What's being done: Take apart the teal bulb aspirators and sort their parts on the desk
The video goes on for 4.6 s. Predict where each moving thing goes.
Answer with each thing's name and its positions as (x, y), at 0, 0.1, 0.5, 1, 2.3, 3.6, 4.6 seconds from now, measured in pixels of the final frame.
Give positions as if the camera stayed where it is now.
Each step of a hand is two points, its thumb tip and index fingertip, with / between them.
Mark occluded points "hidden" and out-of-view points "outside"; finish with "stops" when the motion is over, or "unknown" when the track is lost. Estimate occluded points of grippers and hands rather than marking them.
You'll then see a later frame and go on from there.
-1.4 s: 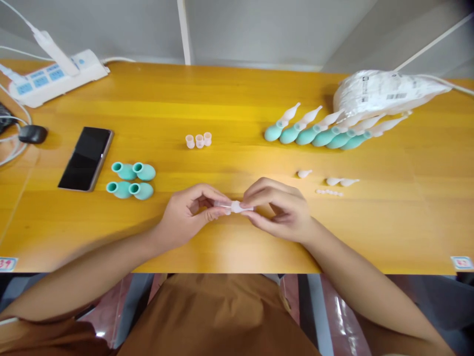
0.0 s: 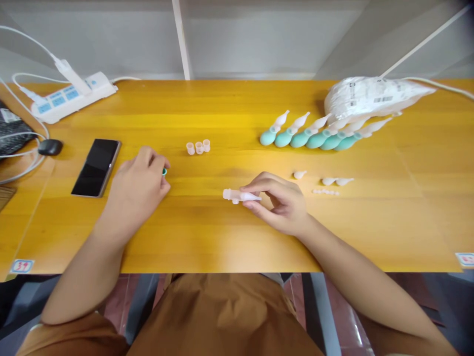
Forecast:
teal rubber bulb: (164, 172) (166, 171) (176, 168) (207, 201) (206, 203) (209, 205) (213, 211)
clear plastic connector tube: (232, 195) (231, 194) (230, 191) (231, 192) (231, 202) (230, 203) (230, 207)
white pointed nozzle tip: (250, 197) (249, 196) (247, 192) (243, 191) (242, 199) (241, 203) (240, 205)
left hand: (158, 176)/(165, 170) (160, 176)/(169, 170) (177, 173)/(180, 142) (212, 204)/(218, 196) (219, 207)/(219, 199) (218, 208)/(219, 201) (222, 213)/(222, 210)
right hand: (243, 202)/(240, 196) (243, 201)/(240, 194) (243, 198)/(238, 191) (243, 197)/(240, 190) (243, 204)/(237, 200) (241, 209)/(236, 205) (237, 212)/(233, 205)

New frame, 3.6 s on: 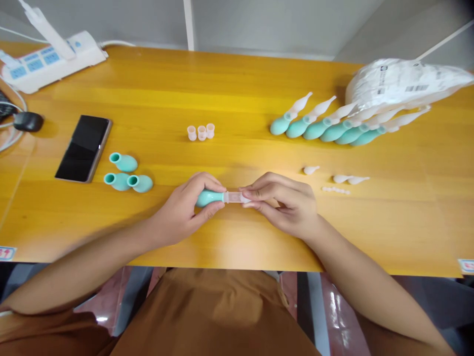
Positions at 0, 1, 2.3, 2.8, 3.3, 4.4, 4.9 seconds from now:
teal rubber bulb: (210, 199) (214, 206) (262, 118) (265, 123) stops
clear plastic connector tube: (233, 198) (233, 202) (276, 105) (276, 108) (273, 115) stops
white pointed nozzle tip: (247, 199) (244, 200) (288, 96) (282, 100) (281, 104) stops
tiny white valve: (324, 189) (324, 189) (324, 189) (324, 189) (324, 189) (323, 185) (225, 209)
left hand: (220, 202)/(221, 195) (224, 208)/(225, 205) (216, 202)/(224, 195) (216, 202)/(223, 198) (216, 201)/(221, 198) (221, 203)/(224, 202) (227, 216)/(228, 209)
right hand: (245, 204)/(241, 201) (240, 207)/(237, 200) (280, 87)/(288, 93) (282, 91)/(274, 99) (310, 84)/(307, 84) (327, 188)/(320, 186) (219, 217)/(226, 215)

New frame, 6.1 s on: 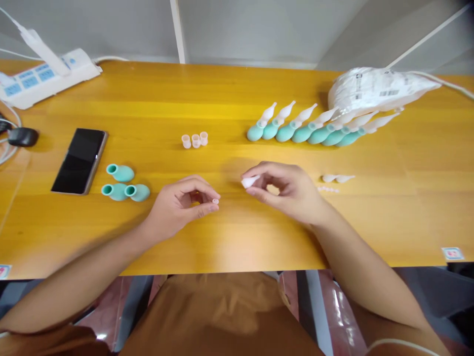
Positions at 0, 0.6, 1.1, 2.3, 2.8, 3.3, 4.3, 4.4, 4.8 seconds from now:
white pointed nozzle tip: (250, 182) (228, 207) (228, 204) (226, 206) (229, 201) (228, 205) (220, 208) (216, 205) (213, 202)
left hand: (219, 206)/(218, 201) (220, 210)/(219, 208) (221, 209)/(220, 206) (223, 208)/(222, 207) (221, 209)/(228, 209) (219, 207)/(228, 211) (219, 209)/(222, 207) (214, 204)/(220, 205) (211, 201)/(217, 202)
right hand: (247, 189)/(243, 182) (227, 217)/(226, 206) (226, 213)/(225, 202) (225, 214)/(225, 205) (227, 211)/(228, 201) (228, 214)/(228, 203) (219, 216)/(219, 212) (231, 209)/(228, 204) (345, 173)/(348, 171)

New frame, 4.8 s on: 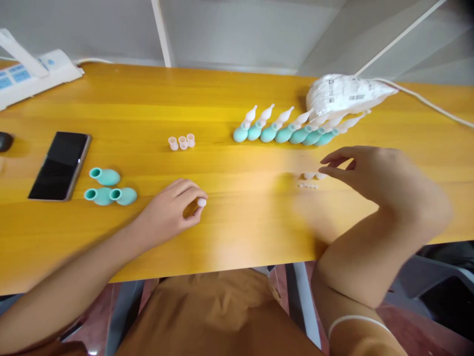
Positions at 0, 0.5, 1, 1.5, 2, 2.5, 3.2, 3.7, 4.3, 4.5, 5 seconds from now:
white pointed nozzle tip: (309, 175) (307, 175) (299, 171) stops
clear plastic connector tube: (173, 143) (173, 143) (173, 143) (173, 143) (173, 142) (173, 153) (178, 186) (211, 198) (211, 205) stops
tiny white valve: (301, 185) (301, 185) (301, 185) (301, 185) (302, 185) (304, 186) (263, 190) (227, 200) (222, 205) (222, 209) (218, 210)
left hand: (199, 202)/(205, 203) (201, 207)/(207, 208) (207, 210)/(211, 202) (176, 152)/(176, 135) (182, 147)/(167, 144) (180, 148)/(168, 151) (178, 184)/(178, 188) (217, 205)/(204, 200) (216, 211)/(211, 199) (218, 214)/(212, 203) (218, 214)/(210, 204)
right hand: (322, 170)/(325, 168) (314, 174)/(307, 175) (301, 171)/(299, 171) (312, 186)/(310, 182) (304, 185)/(303, 187) (305, 182)/(304, 187) (266, 190)/(266, 194) (225, 202)/(228, 202) (218, 217)/(223, 208) (219, 223)/(220, 212) (216, 225)/(216, 212)

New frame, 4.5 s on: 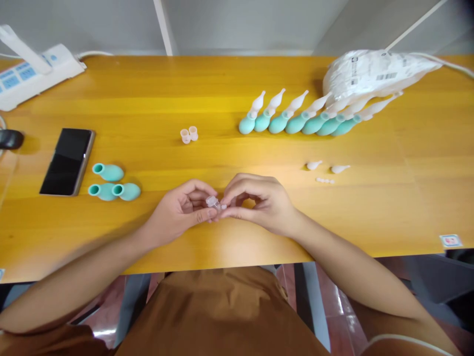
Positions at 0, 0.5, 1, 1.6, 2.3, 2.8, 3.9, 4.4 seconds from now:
white pointed nozzle tip: (209, 203) (209, 203) (209, 203) (209, 203) (209, 203) (209, 203) (226, 184) (220, 194)
clear plastic connector tube: (214, 204) (213, 204) (209, 200) (212, 204) (212, 203) (193, 183) (201, 187) (205, 194)
tiny white valve: (224, 207) (220, 207) (214, 201) (216, 202) (217, 205) (198, 180) (203, 184) (207, 189)
left hand: (220, 211)/(214, 200) (221, 211)/(212, 200) (217, 203)/(209, 196) (218, 207)/(210, 197) (217, 210)/(210, 198) (201, 184)/(187, 175) (208, 193)/(199, 185) (211, 201)/(199, 193)
right hand: (221, 221)/(222, 209) (218, 223)/(217, 209) (222, 213)/(211, 197) (221, 218)/(217, 205) (235, 202)/(239, 201) (214, 214)/(206, 194) (225, 189)/(224, 186) (225, 200)/(224, 200)

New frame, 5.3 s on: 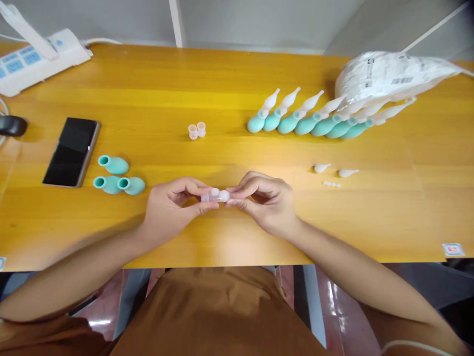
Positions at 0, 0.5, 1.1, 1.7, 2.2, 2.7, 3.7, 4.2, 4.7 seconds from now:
teal rubber bulb: (133, 185) (133, 185) (133, 185) (133, 185) (134, 185) (196, 170) (201, 193) stops
white pointed nozzle tip: (225, 196) (226, 193) (227, 201) (225, 192) (224, 198) (240, 179) (243, 180) (240, 187) (235, 192)
clear plastic connector tube: (211, 196) (210, 193) (212, 200) (211, 192) (209, 198) (228, 179) (228, 182) (225, 193) (222, 193)
tiny white valve: (215, 192) (214, 190) (216, 196) (216, 189) (213, 195) (218, 189) (229, 175) hidden hidden
left hand: (223, 206)/(209, 202) (218, 200)/(209, 195) (218, 206)/(210, 205) (206, 189)/(205, 185) (123, 188)/(128, 186) (194, 173)/(188, 164) (215, 199)/(197, 199) (219, 202)/(203, 200) (215, 198)/(207, 194)
right hand: (226, 203)/(233, 204) (226, 201)/(228, 193) (224, 210)/(228, 210) (221, 197)/(225, 194) (218, 205)/(222, 199) (243, 168)/(241, 188) (241, 177)/(238, 184) (234, 193)/(232, 186) (233, 199)/(218, 189)

